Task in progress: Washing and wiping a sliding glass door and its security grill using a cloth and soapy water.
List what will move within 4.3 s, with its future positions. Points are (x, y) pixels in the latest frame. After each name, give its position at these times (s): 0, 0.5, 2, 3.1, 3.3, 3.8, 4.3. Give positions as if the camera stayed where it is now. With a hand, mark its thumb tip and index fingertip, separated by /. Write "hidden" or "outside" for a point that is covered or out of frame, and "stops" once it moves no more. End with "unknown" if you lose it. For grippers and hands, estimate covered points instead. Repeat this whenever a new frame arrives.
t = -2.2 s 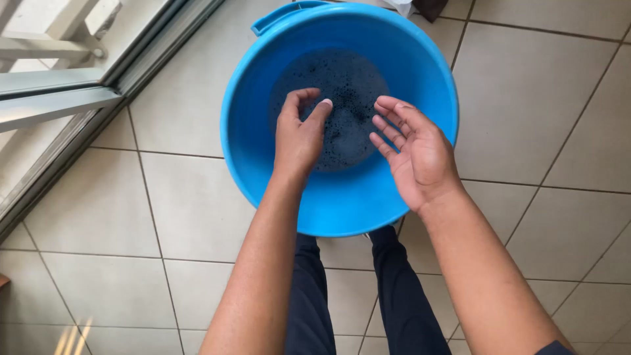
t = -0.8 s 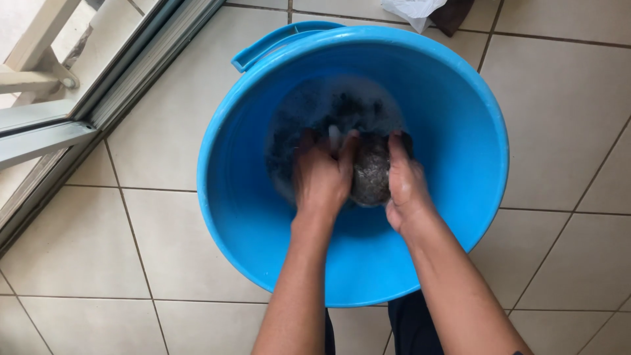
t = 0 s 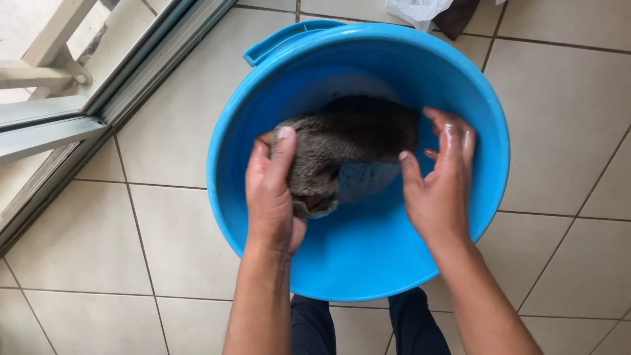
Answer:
grey-brown cleaning cloth: (335, 148) (337, 169) (354, 202) (349, 194) (346, 202) (332, 181) (355, 190)
left hand: (284, 132)/(293, 129) (316, 156)/(310, 151) (364, 222)/(360, 184) (356, 212)/(353, 192) (361, 194)/(349, 198) (318, 170)/(323, 147) (356, 168)/(348, 177)
right hand: (403, 156)/(426, 111) (397, 157)/(383, 140) (356, 151)/(345, 165) (351, 146)/(327, 168) (345, 156)/(337, 167) (340, 210)/(326, 188) (363, 162)/(349, 166)

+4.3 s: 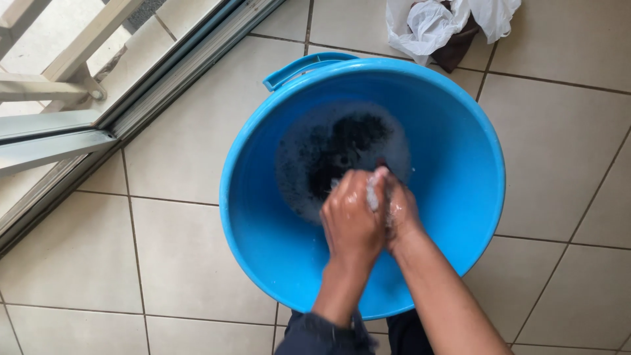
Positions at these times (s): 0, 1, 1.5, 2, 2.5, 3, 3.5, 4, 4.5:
grey-brown cleaning cloth: (378, 197) (346, 182) (356, 226) (380, 228) (375, 239) (368, 196) (390, 221) (410, 237) (446, 288)
left hand: (383, 177)/(373, 184) (354, 213)/(337, 193) (363, 259)/(300, 218) (335, 169)/(358, 168) (377, 178)/(385, 180) (364, 162)/(365, 154) (363, 136)/(386, 133) (429, 179)/(445, 179) (492, 234)/(461, 248)
right hand: (385, 169)/(370, 172) (378, 174)/(333, 188) (382, 161)/(347, 186) (391, 226)/(358, 223) (388, 242)/(351, 236) (351, 212)/(358, 204) (383, 204)/(370, 218) (436, 266)/(387, 245) (401, 300)/(408, 289)

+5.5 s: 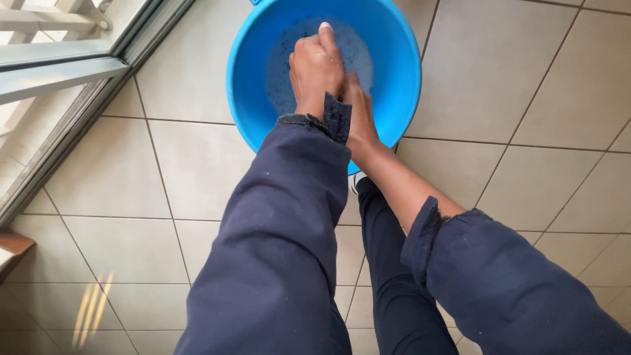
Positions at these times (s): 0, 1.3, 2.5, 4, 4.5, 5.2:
grey-brown cleaning cloth: hidden (219, 45) outside hidden hidden hidden
left hand: (328, 22)/(331, 57) (149, 90)/(153, 21) outside unknown
right hand: (316, 100)/(337, 87) (247, 22)/(241, 5) outside unknown

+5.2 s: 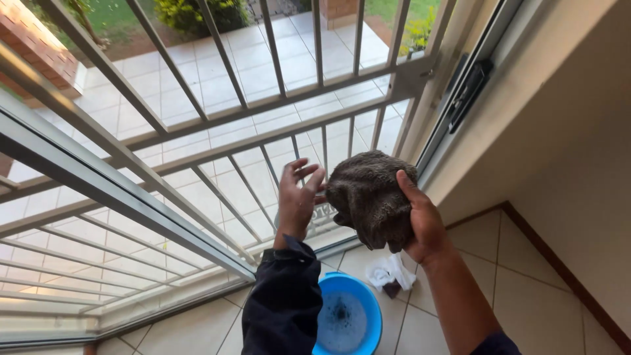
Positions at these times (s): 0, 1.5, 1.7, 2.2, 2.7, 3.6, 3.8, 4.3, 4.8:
grey-brown cleaning cloth: (373, 197) outside outside hidden hidden hidden hidden hidden hidden
left hand: (326, 171)/(318, 158) outside outside unknown
right hand: (402, 170)/(374, 172) outside outside outside unknown

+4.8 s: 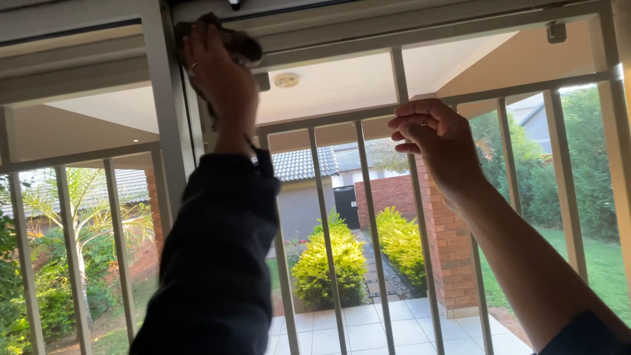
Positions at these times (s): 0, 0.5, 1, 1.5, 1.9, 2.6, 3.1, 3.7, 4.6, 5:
grey-brown cleaning cloth: (217, 51) (349, 121) (249, 35) (396, 69) (302, 49) outside (359, 1) outside (622, 29) (450, 42)
left hand: (235, 61)/(226, 30) (368, 114)/(359, 84) (259, 40)/(254, 33) (402, 85)/(400, 37) (311, 50)/(306, 30) outside (377, 19)/outside outside outside (450, 49)/(468, 34)
right hand: (404, 126)/(398, 115) (420, 132)/(418, 115) (389, 119)/(387, 109) (424, 119)/(425, 110) (500, 106)/(495, 94) (629, 72)/(626, 57) (613, 68)/(610, 53) outside outside (598, 96)/(598, 78)

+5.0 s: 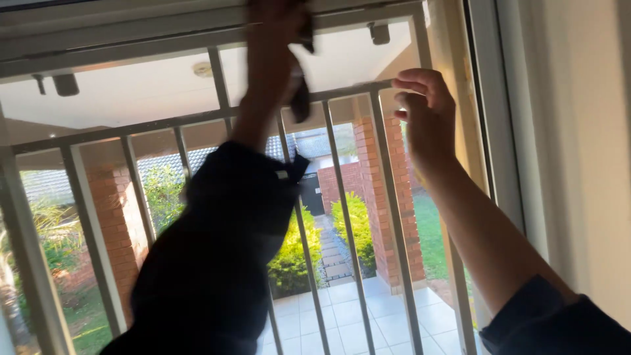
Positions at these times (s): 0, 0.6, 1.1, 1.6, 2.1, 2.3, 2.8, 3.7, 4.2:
grey-brown cleaning cloth: (286, 35) (251, 77) (351, 105) (59, 158) (290, 108) (313, 120) (141, 99) (420, 69) (405, 99)
left hand: (287, 42)/(303, 26) (277, 100)/(273, 68) (369, 117)/(379, 99) (90, 165)/(69, 134) (335, 115)/(298, 87) (332, 130)/(343, 114) (158, 94)/(136, 69) (441, 73)/(460, 60) (424, 105)/(434, 102)
right hand: (402, 99)/(401, 79) (387, 121)/(385, 105) (384, 125)/(381, 110) (248, 150)/(242, 130) (341, 125)/(334, 108) (347, 117)/(344, 102) (347, 136)/(347, 110) (467, 137)/(465, 121) (467, 152)/(467, 130)

